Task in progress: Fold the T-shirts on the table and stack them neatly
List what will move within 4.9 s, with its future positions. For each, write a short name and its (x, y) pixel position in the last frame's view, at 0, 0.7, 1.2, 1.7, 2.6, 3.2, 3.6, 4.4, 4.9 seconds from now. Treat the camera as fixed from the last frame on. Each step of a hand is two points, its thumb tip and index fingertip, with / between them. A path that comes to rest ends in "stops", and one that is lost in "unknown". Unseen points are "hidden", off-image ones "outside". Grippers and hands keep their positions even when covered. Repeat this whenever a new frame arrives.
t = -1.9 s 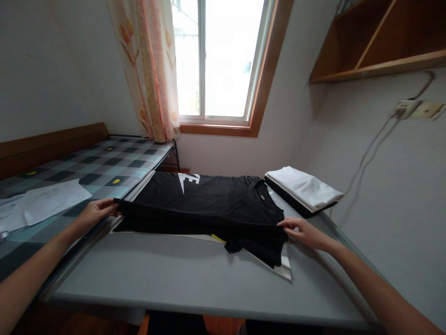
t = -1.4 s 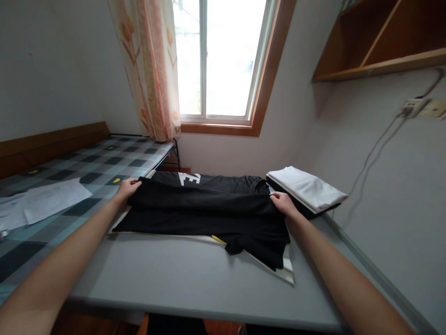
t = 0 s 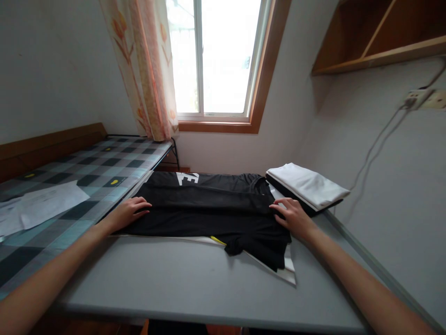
black Nike T-shirt: (208, 192) (208, 192) (205, 195) (206, 203) (208, 210) (204, 215) stops
pile of unfolded black and white T-shirts: (208, 224) (208, 224) (207, 225) (202, 247) (203, 273) stops
left hand: (148, 212)/(152, 209) (153, 220)/(155, 216) (143, 220)/(144, 221) (124, 245)/(124, 243) (169, 199)/(171, 192) stops
right hand: (275, 214)/(269, 207) (275, 227)/(278, 227) (281, 225)/(276, 228) (294, 260)/(295, 262) (254, 183)/(251, 181) (239, 178)/(242, 175) (239, 174)/(242, 175) (241, 165)/(241, 166) (239, 207)/(238, 207)

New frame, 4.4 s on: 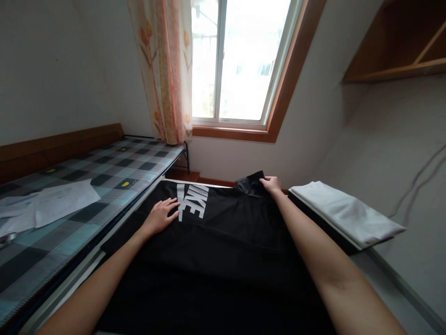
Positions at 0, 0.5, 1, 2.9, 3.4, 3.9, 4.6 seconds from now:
left hand: (179, 212)/(181, 204) (179, 212)/(181, 204) (220, 199)/(221, 194) (258, 213)/(258, 206) (258, 211)/(256, 204) (246, 204)/(249, 203) (235, 198)/(238, 198)
right hand: (259, 179)/(259, 179) (259, 233)/(257, 231) (277, 214)/(282, 206) (283, 213)/(280, 207) (285, 211)/(281, 207) (284, 213)/(280, 208) (277, 216)/(273, 210)

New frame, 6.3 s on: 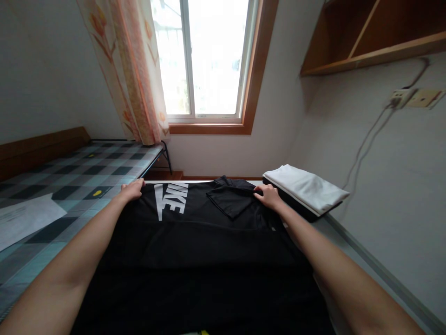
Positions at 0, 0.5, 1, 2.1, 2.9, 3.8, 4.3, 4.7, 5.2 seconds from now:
black Nike T-shirt: (199, 223) (200, 223) (197, 220) (193, 234) (191, 233) (196, 230) stops
left hand: (138, 194)/(146, 187) (140, 193)/(146, 186) (130, 186)/(137, 184) (98, 232)/(109, 228) (194, 239)/(197, 239) (128, 218)/(136, 208) unknown
right hand: (255, 194)/(253, 192) (255, 194)/(252, 191) (256, 191)/(255, 191) (280, 226)/(272, 226) unknown

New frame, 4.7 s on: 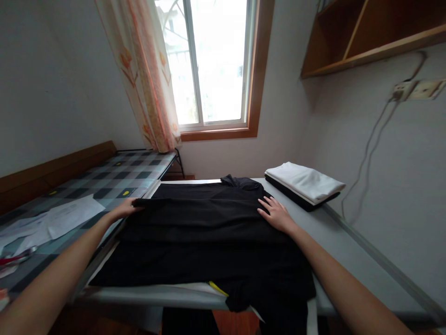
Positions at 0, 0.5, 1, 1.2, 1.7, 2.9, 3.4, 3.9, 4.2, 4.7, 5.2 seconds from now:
black Nike T-shirt: (205, 220) (205, 220) (219, 221) (220, 221) (219, 220) (222, 220) stops
left hand: (147, 210)/(142, 207) (147, 206)/(144, 202) (202, 220)/(201, 211) (200, 216)/(202, 207) (203, 218)/(207, 209) (202, 223)/(198, 226) (209, 218)/(205, 223) (187, 197)/(183, 200) (185, 193)/(182, 195) (188, 200)/(180, 201) (188, 202)/(182, 200)
right hand: (258, 210)/(258, 200) (258, 209)/(258, 200) (259, 210)/(258, 201) (259, 210)/(258, 201) (259, 210)/(258, 201) (224, 221)/(218, 214) (214, 219)/(208, 213) (209, 225)/(205, 220) stops

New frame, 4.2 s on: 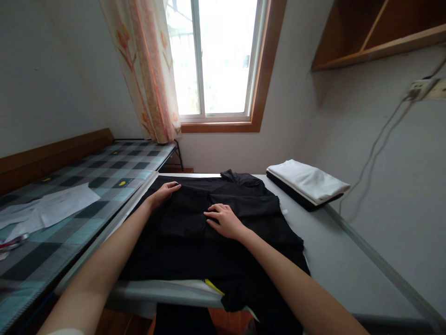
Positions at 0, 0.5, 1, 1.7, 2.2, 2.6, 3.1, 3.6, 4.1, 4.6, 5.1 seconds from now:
left hand: (183, 187)/(180, 189) (186, 193)/(178, 194) (186, 196)/(180, 194) (175, 196)/(179, 194) (177, 191)/(182, 192) (182, 191)/(180, 189) (182, 192)/(179, 190) (204, 208)/(206, 199) (180, 194)/(174, 189) (184, 196)/(179, 194) (184, 198)/(179, 194)
right hand: (208, 221)/(203, 215) (208, 222)/(203, 215) (207, 222)/(203, 215) (208, 222)/(203, 215) (207, 225)/(202, 216) (207, 226)/(202, 216) (207, 225)/(201, 215) (210, 215)/(206, 208) (240, 197)/(241, 193) (265, 195)/(269, 195) (268, 202)/(273, 200)

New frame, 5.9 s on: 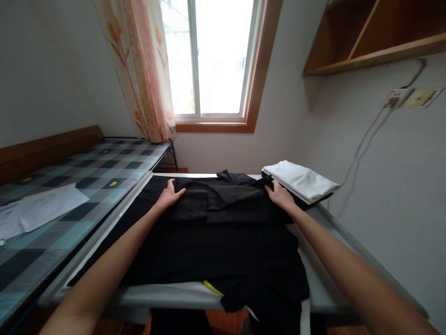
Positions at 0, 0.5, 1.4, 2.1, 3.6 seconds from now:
black Nike T-shirt: (224, 202) (232, 203) (211, 199) (211, 200) (208, 201)
left hand: (186, 189)/(175, 180) (209, 209)/(209, 195) (213, 212)/(214, 202) (216, 217)/(218, 203) (182, 195)/(178, 196)
right hand: (266, 185)/(270, 185) (263, 192)/(263, 192) (217, 206)/(216, 193) (229, 204)/(227, 198) (234, 195)/(238, 190)

